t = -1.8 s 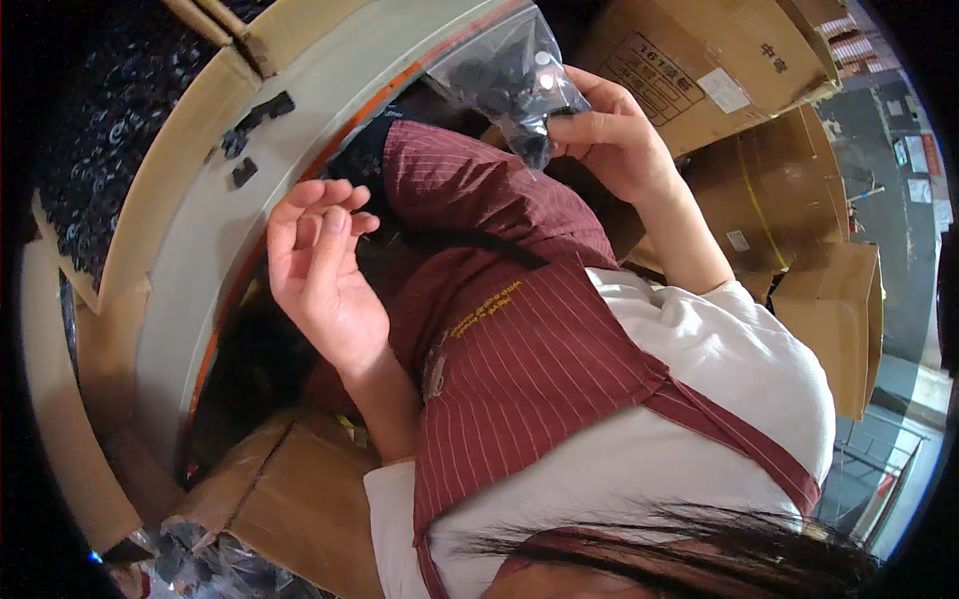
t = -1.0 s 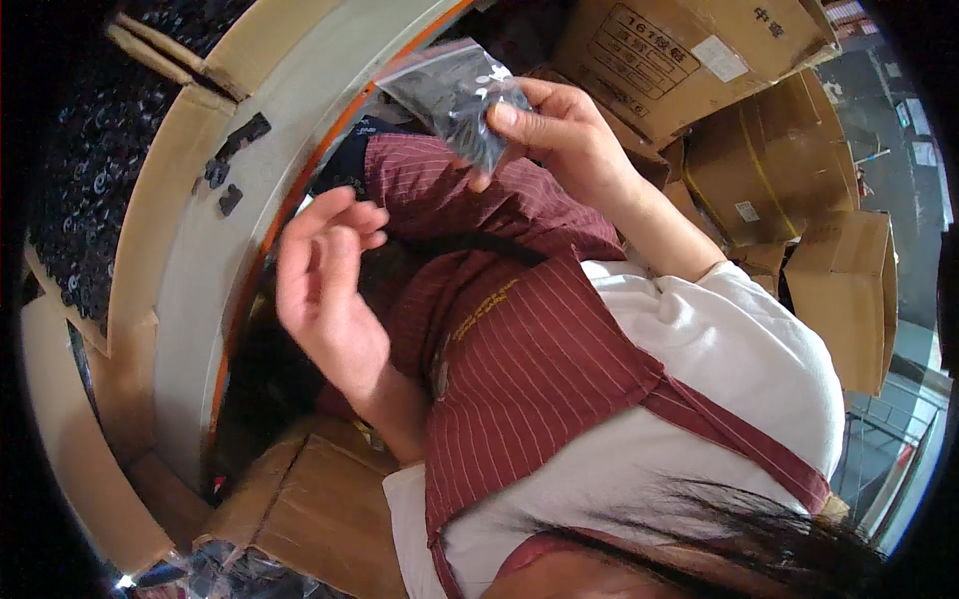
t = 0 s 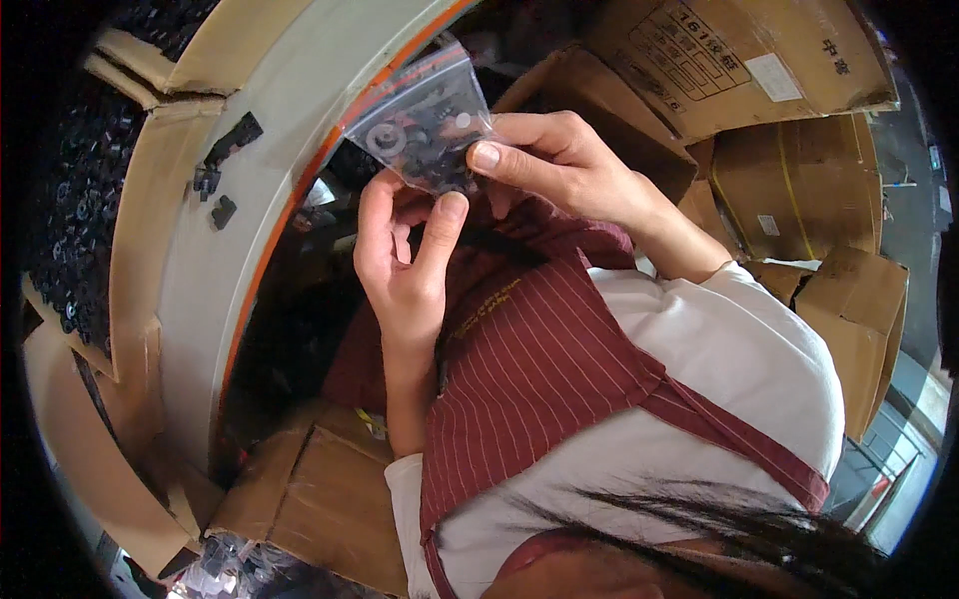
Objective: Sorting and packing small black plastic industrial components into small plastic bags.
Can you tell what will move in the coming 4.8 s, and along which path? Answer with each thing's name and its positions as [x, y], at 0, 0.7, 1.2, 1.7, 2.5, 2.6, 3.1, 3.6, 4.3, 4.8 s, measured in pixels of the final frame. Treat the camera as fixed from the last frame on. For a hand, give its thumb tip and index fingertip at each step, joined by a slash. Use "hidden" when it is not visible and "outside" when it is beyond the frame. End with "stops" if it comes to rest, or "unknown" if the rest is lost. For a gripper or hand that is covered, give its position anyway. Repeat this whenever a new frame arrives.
small clear zip bag with red strip: [426, 123] [394, 169] [381, 173] [377, 174] [378, 179] [374, 178] [370, 173] [368, 174] [358, 174] [366, 178]
left hand: [460, 198]/[427, 160] [367, 216]/[375, 180] [354, 221]/[368, 182] [346, 226]/[363, 187] [353, 243]/[364, 189] [379, 246]/[357, 188] [391, 241]/[359, 186] [368, 239]/[348, 190] [372, 236]/[345, 186] [387, 256]/[355, 186]
right hand: [478, 159]/[445, 148] [456, 130]/[428, 148] [458, 175]/[421, 153] [454, 183]/[420, 161] [433, 173]/[434, 157] [431, 173]/[433, 158] [429, 166]/[430, 159] [437, 152]/[419, 156] [439, 207]/[405, 159] [429, 201]/[400, 146]

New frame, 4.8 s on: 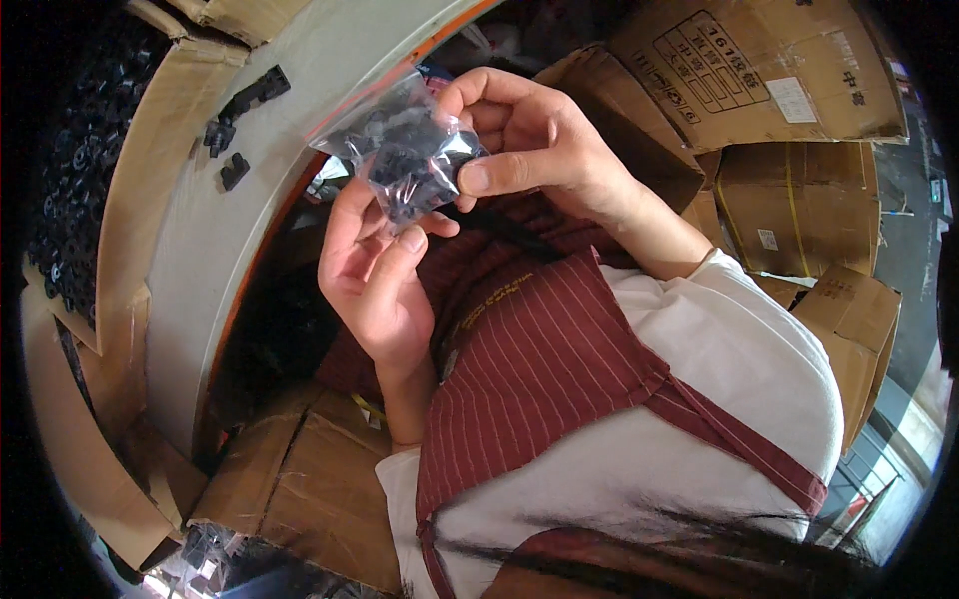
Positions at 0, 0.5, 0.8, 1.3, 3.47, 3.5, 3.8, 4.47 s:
left hand: [414, 234]/[384, 157] [408, 237]/[386, 162] [402, 218]/[382, 163] [406, 215]/[382, 168] [404, 209]/[393, 168] [404, 210]/[393, 168] [392, 209]/[393, 175] [389, 203]/[392, 175]
right hand: [469, 179]/[440, 119] [465, 191]/[441, 131] [464, 209]/[438, 142] [467, 202]/[446, 146] [455, 127]/[410, 153] [454, 127]/[410, 154] [454, 136]/[425, 157] [463, 115]/[430, 134]

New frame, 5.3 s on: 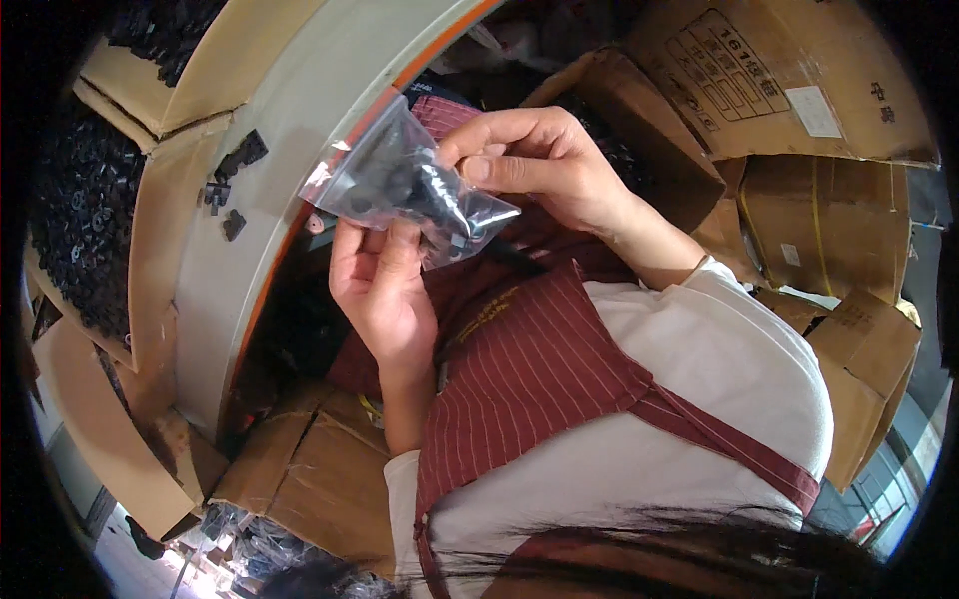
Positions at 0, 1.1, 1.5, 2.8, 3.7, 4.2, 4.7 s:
small clear zip bag with red strip: [405, 183] [357, 142] [367, 139] [397, 67] [345, 109] [256, 150] [235, 178]
bunch of flat black plastic clips: [231, 177] [231, 177] [231, 177] [232, 212] hidden hidden hidden
left hand: [398, 229]/[384, 183] [289, 135]/[298, 145] [304, 127]/[303, 121] [262, 190]/[235, 175] outside [248, 223]/[199, 201] [280, 174]/[218, 185]
right hand: [469, 173]/[439, 166] [413, 142]/[363, 88] [389, 127]/[353, 97] [444, 51]/[400, 29] [372, 91]/[337, 66] [268, 154]/[225, 140] [240, 175]/[169, 173]

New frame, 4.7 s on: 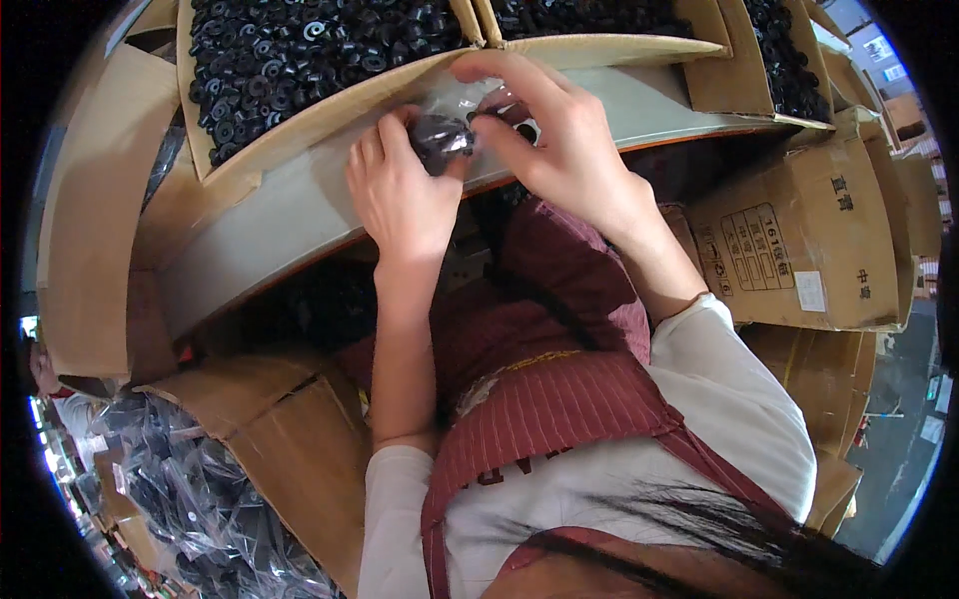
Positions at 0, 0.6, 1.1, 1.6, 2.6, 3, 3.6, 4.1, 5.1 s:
small clear zip bag with red strip: [457, 124] [437, 127] [453, 109] [496, 91] [470, 259] [468, 257] [494, 243] [494, 232] [487, 251]
left hand: [460, 153]/[415, 117] [473, 137]/[395, 104] [496, 130]/[411, 119] [497, 136]/[403, 114] [498, 260]/[475, 217] [477, 252]/[465, 213] [520, 251]/[510, 213] [530, 241]/[522, 205] [533, 246]/[511, 212]
right hand: [491, 127]/[463, 70] [465, 105]/[405, 82] [471, 94]/[432, 24] [547, 48]/outside [554, 258]/[528, 230] [529, 245]/[509, 248] [505, 130]/[482, 112] [534, 122]/[520, 106] [513, 224]/[480, 214]

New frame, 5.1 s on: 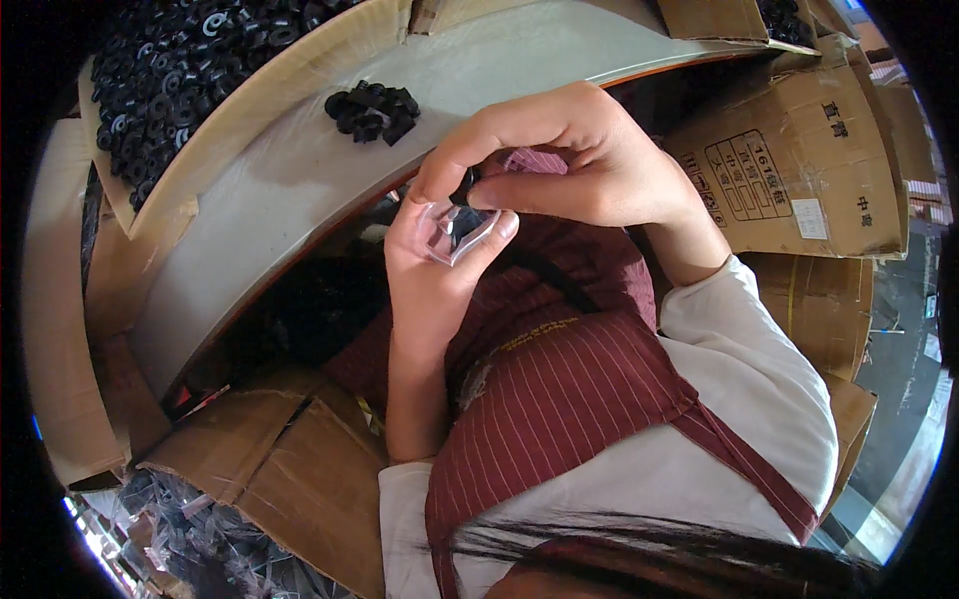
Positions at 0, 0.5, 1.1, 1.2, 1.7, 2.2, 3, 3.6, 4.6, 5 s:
small clear zip bag with red strip: [462, 229] [454, 234] [435, 219] [437, 217] [437, 222] [418, 228] [433, 240] [441, 226] stops
bunch of black plastic wheels and clips: [373, 112] [373, 112] [373, 89] [380, 85] [374, 93] [404, 64] stops
black plastic wheel: hidden hidden hidden hidden hidden [430, 73] [430, 73] [430, 118] hidden hidden
black plastic notched clip: hidden hidden hidden hidden hidden [368, 82] [368, 82] [368, 82] [359, 113] [359, 108]
left hand: [514, 214]/[481, 178] [504, 219]/[472, 173] [479, 213]/[455, 172] [479, 211]/[458, 173] [477, 211]/[451, 177] [468, 209]/[430, 173] [493, 219]/[453, 181] [485, 216]/[448, 180] [478, 212]/[441, 170] [473, 211]/[440, 173]
right hand: [488, 194]/[445, 191] [482, 190]/[428, 211] [467, 124]/[430, 115] [472, 107]/[436, 101] [381, 133]/[357, 115] [440, 211]/[432, 195] [465, 236]/[449, 228] [445, 138]/[434, 108] [385, 149]/[373, 104] [376, 122]/[370, 98]

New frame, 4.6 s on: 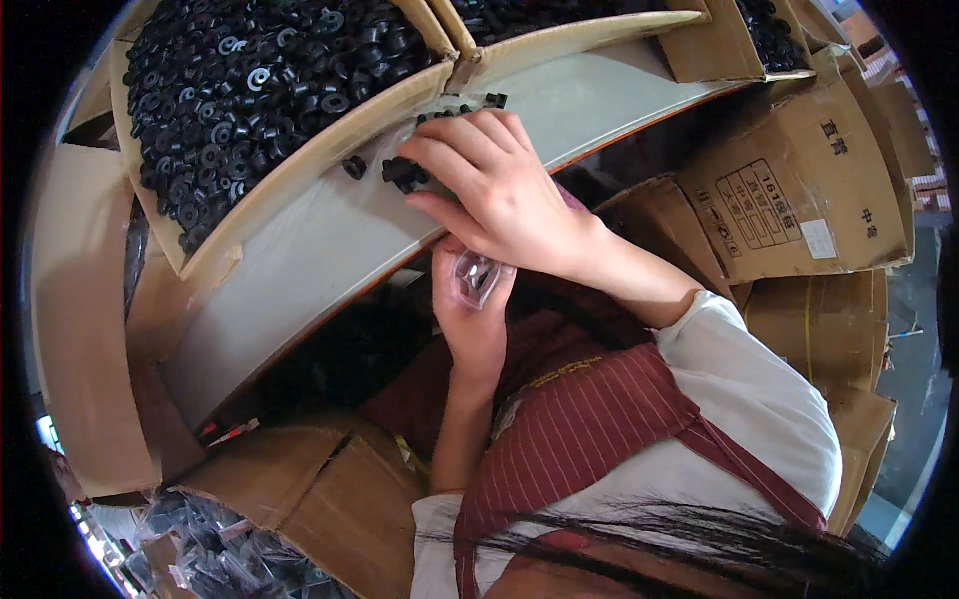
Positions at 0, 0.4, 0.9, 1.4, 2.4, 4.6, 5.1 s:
small clear zip bag with red strip: [475, 279] [474, 272] [478, 272] [459, 295] [485, 273] [475, 273] [487, 274]
black plastic notched clip: [494, 100] [494, 100] [494, 100] [494, 100] [518, 133] hidden hidden
black plastic notched clip: hidden hidden hidden [435, 142] [435, 142] [474, 138] [521, 90]
left hand: [511, 261]/[475, 223] [507, 261]/[475, 226] [513, 263]/[478, 225] [503, 270]/[459, 235] [523, 266]/[489, 230] [512, 263]/[484, 227] [524, 265]/[494, 225]
right hand: [427, 206]/[415, 164] [417, 180]/[411, 158] [432, 182]/[402, 162] [475, 269]/[446, 272] [517, 154]/[520, 113] [502, 137]/[477, 125] [538, 106]/[522, 80]

